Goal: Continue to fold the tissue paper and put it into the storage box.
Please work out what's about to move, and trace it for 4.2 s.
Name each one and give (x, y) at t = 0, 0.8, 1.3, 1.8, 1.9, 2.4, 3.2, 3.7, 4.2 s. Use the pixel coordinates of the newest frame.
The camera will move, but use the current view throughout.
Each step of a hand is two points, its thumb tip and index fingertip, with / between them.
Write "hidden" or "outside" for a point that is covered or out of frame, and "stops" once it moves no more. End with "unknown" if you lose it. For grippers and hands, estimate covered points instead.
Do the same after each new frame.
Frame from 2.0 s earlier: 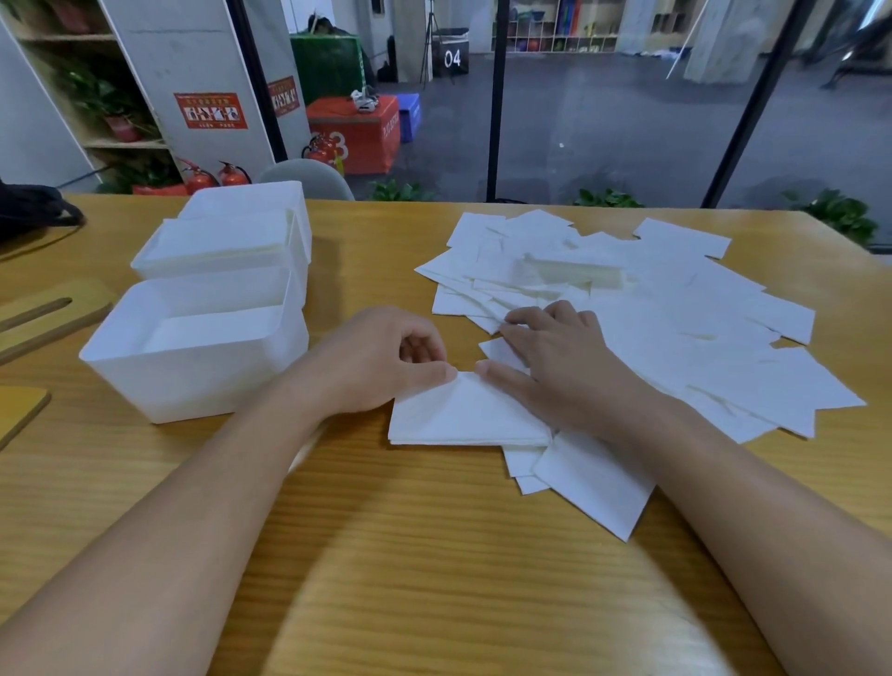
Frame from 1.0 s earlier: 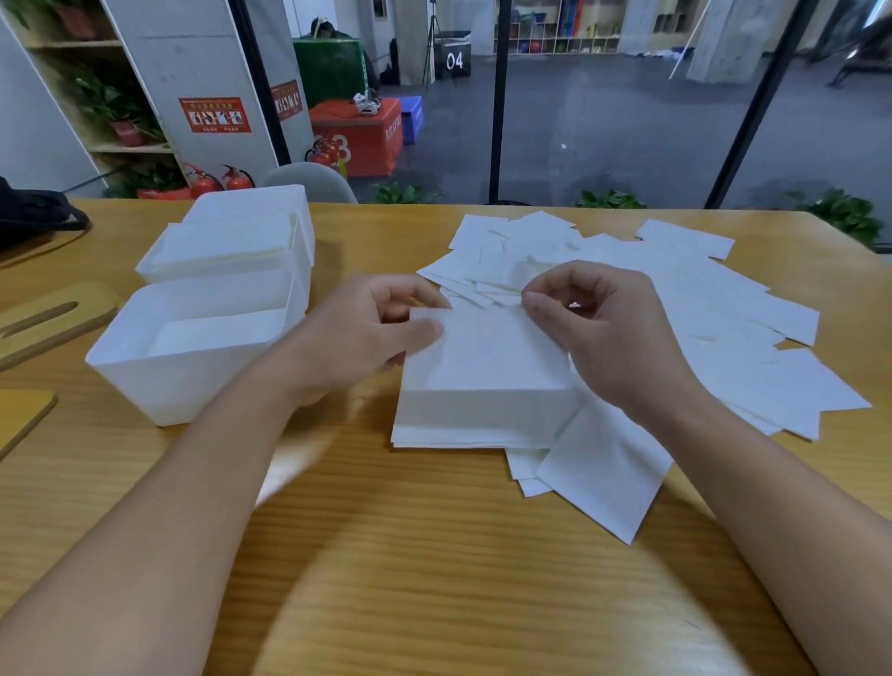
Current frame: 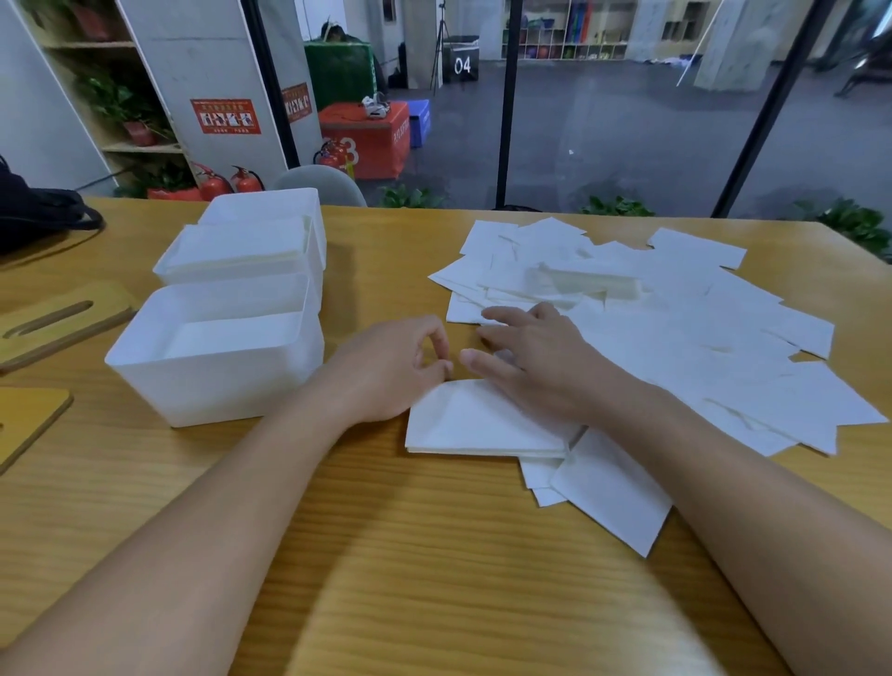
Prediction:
white tissue sheet: hidden (502, 327) (497, 352) (485, 412) (486, 414) (484, 422) (484, 422) hidden hidden
white tissue sheet: hidden hidden hidden hidden hidden (493, 322) (500, 361) (489, 411) (487, 415)
left hand: (454, 358)/(445, 359) (462, 335)/(470, 339) (461, 334)/(464, 297) (454, 397)/(471, 337) (463, 394)/(462, 341) (462, 342)/(467, 332) (466, 334)/(490, 283) (463, 376)/(470, 358) (466, 392)/(473, 371)
right hand: (464, 351)/(491, 370) (545, 350)/(553, 325) (547, 344)/(556, 346) (525, 404)/(525, 371) (519, 386)/(531, 370) (489, 358)/(501, 348) (543, 304)/(542, 281) (528, 373)/(531, 359) (515, 359)/(522, 355)

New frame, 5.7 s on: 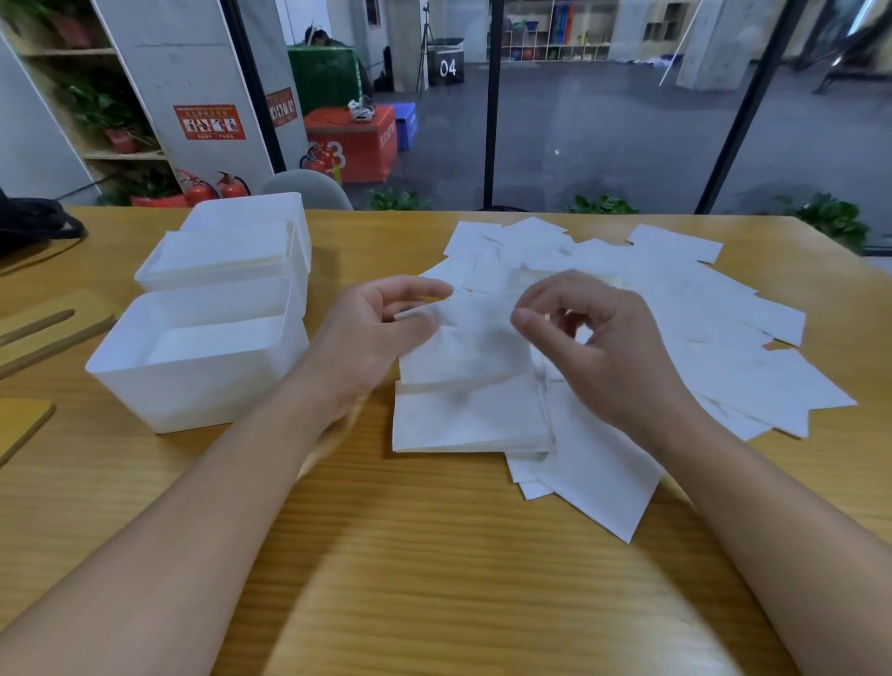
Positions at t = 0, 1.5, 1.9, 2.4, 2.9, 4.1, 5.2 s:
white tissue sheet: (466, 343) (472, 412) (472, 412) (472, 412) (472, 412) hidden hidden
white tissue sheet: hidden hidden hidden (468, 335) (487, 342) (469, 411) (469, 411)
left hand: (434, 323)/(447, 296) (441, 355)/(441, 361) (436, 343)/(439, 318) (435, 323)/(448, 328) (434, 325)/(449, 300) (449, 359)/(445, 369) (486, 344)/(476, 354)
right hand: (521, 318)/(526, 324) (467, 336)/(498, 367) (467, 340)/(475, 348) (523, 341)/(534, 342) (547, 302)/(547, 324) (500, 351)/(499, 348) (495, 323)/(491, 328)

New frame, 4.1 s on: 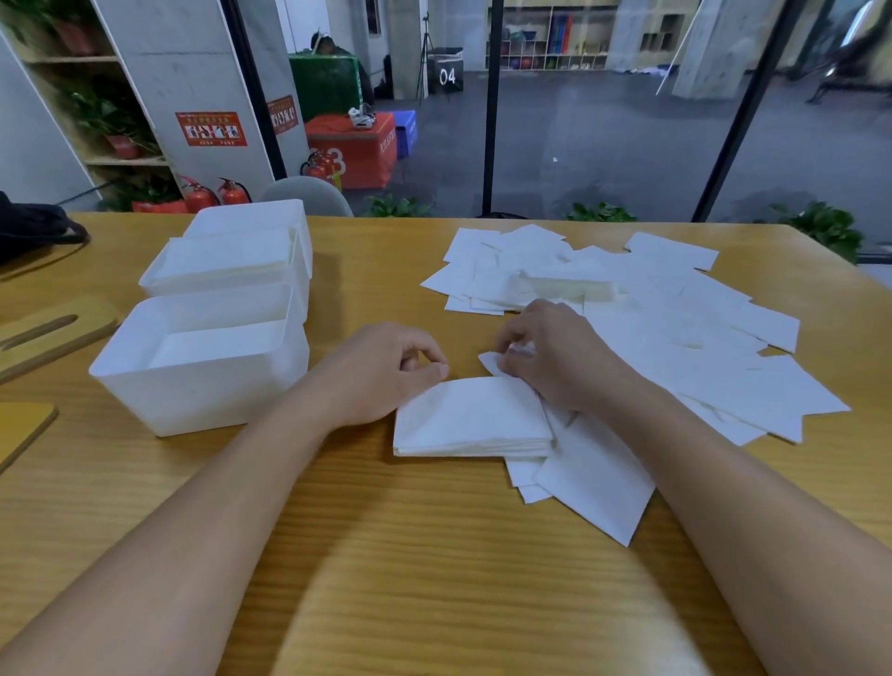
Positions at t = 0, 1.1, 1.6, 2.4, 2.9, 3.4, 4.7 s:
stack of folded white tissues: (471, 428) (471, 428) (471, 428) (471, 428) (470, 427) (480, 439) (464, 641)
white tissue sheet: (493, 364) (492, 377) (484, 328) (475, 393) (469, 414) hidden hidden
left hand: (449, 364)/(445, 374) (486, 349)/(476, 360) (436, 307)/(451, 303) (436, 366)/(438, 337) (456, 413)/(446, 376) (461, 430)/(456, 369) (419, 541)/(376, 413)
right hand: (500, 357)/(499, 354) (495, 329)/(491, 334) (495, 322)/(504, 291) (522, 360)/(518, 340) (507, 390)/(543, 392) (494, 421)/(518, 412) (497, 548)/(511, 469)

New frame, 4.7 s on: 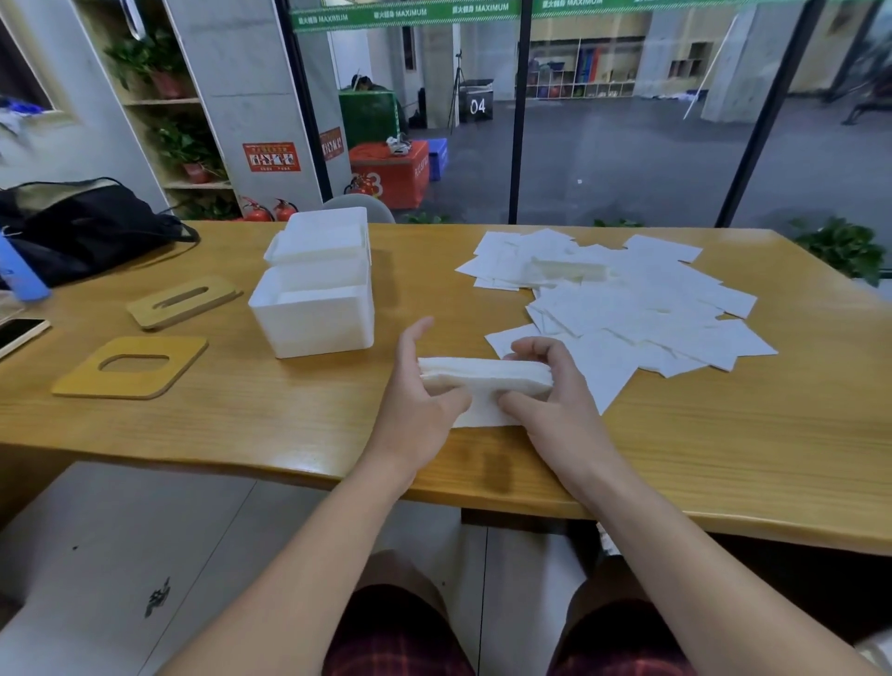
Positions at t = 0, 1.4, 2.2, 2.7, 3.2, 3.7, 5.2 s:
stack of folded white tissues: (484, 390) (476, 407) (366, 338) (299, 257) (308, 282) (319, 286) (324, 290)
white tissue sheet: (599, 374) (599, 374) (599, 374) hidden hidden hidden (553, 379)
left hand: (457, 395)/(433, 318) (444, 424)/(442, 397) (322, 334)/(323, 335) (260, 259)/(272, 262) (276, 271)/(288, 283) (303, 283)/(299, 293) (522, 343)/(526, 340)
right hand: (504, 395)/(514, 348) (512, 418)/(513, 401) (427, 338)/(430, 336) (337, 257)/(343, 248) (336, 279)/(343, 272) (336, 291)/(345, 270) (574, 367)/(544, 325)

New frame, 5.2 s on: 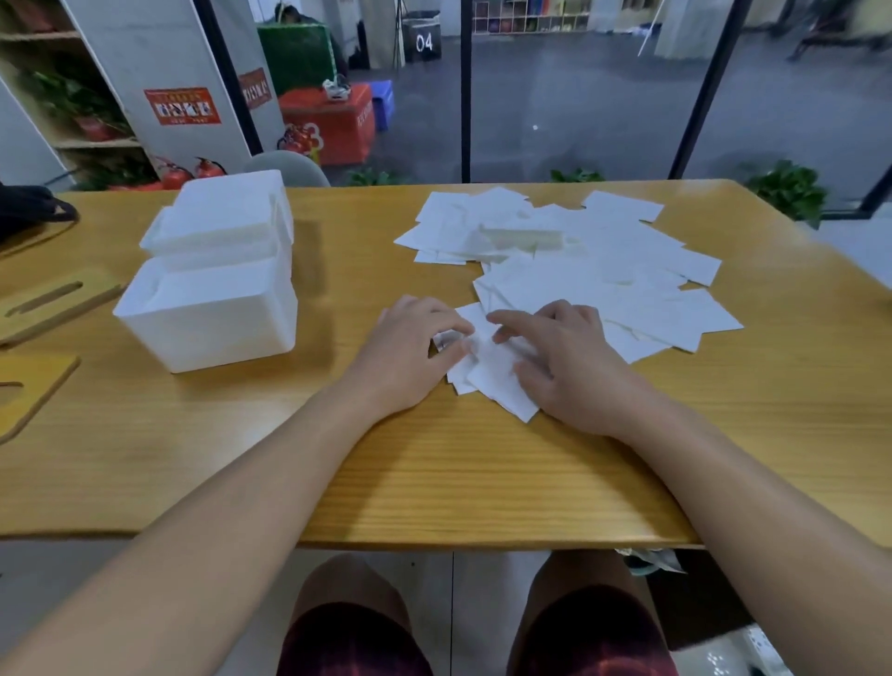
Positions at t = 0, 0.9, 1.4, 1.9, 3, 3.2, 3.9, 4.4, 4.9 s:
white tissue sheet: (505, 379) (531, 435) (533, 438) (533, 438) hidden hidden hidden hidden hidden
white tissue sheet: hidden (512, 355) (524, 348) (528, 363) (536, 439) (539, 441) (530, 439) stops
white tissue sheet: hidden hidden hidden hidden (533, 360) (533, 360) (512, 350) (516, 351) (498, 346)
left hand: (467, 337)/(473, 332) (486, 411)/(491, 410) (515, 372)/(504, 366) (522, 368)/(511, 356) (498, 404)/(506, 392) (501, 394)/(494, 390) (480, 334)/(477, 352) (497, 336)/(486, 346) (467, 320)/(480, 296)
right hand: (527, 363)/(492, 316) (556, 400)/(560, 388) (565, 352)/(558, 352) (558, 349)/(553, 352) (584, 419)/(572, 381) (572, 399)/(571, 375) (537, 369)/(538, 375) (534, 373)/(539, 378) (559, 341)/(573, 289)

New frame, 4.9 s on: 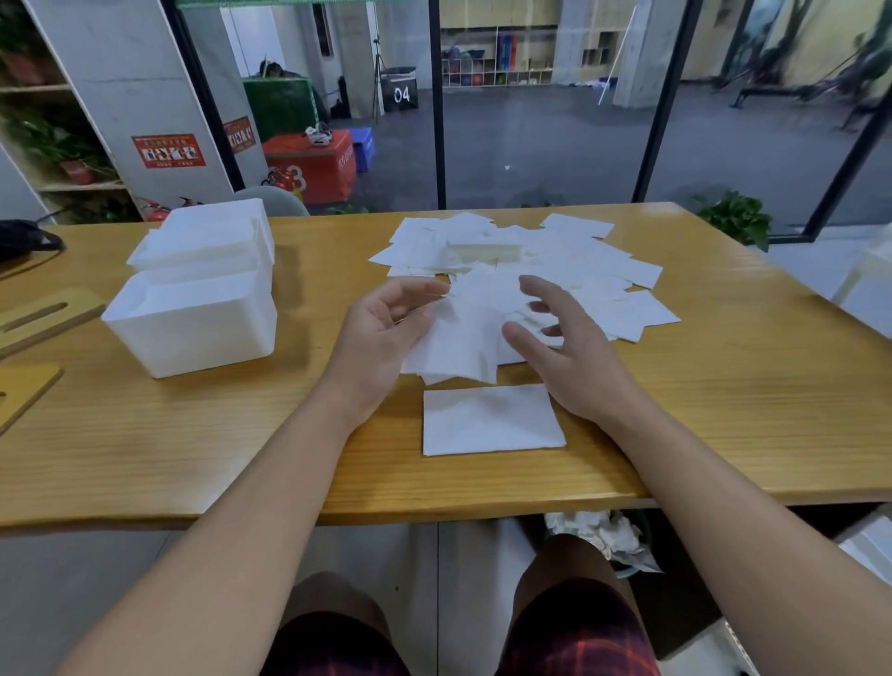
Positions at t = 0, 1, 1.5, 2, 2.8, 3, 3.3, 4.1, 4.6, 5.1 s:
white tissue sheet: (457, 336) (493, 418) (493, 419) (493, 419) hidden hidden hidden hidden hidden hidden
white tissue sheet: hidden (479, 345) (481, 344) (481, 344) (497, 417) (497, 422) (483, 416) (482, 419) (482, 419) hidden
white tissue sheet: hidden hidden hidden (444, 355) (444, 355) (444, 355) (446, 352) (472, 358) (467, 349) (480, 403)
left hand: (429, 312)/(439, 290) (448, 382)/(448, 380) (452, 359)/(449, 354) (439, 346)/(446, 347) (445, 383)/(467, 359) (445, 393)/(468, 375) (435, 344)/(431, 322) (462, 349)/(468, 354) (442, 320)/(449, 323) (435, 368)/(453, 346)
right hand: (509, 326)/(521, 283) (532, 389)/(519, 366) (521, 350)/(519, 358) (509, 375)/(513, 341) (534, 374)/(525, 369) (528, 384)/(527, 385) (513, 379)/(518, 385) (499, 339)/(484, 317) (507, 333)/(496, 299) (528, 366)/(528, 333)

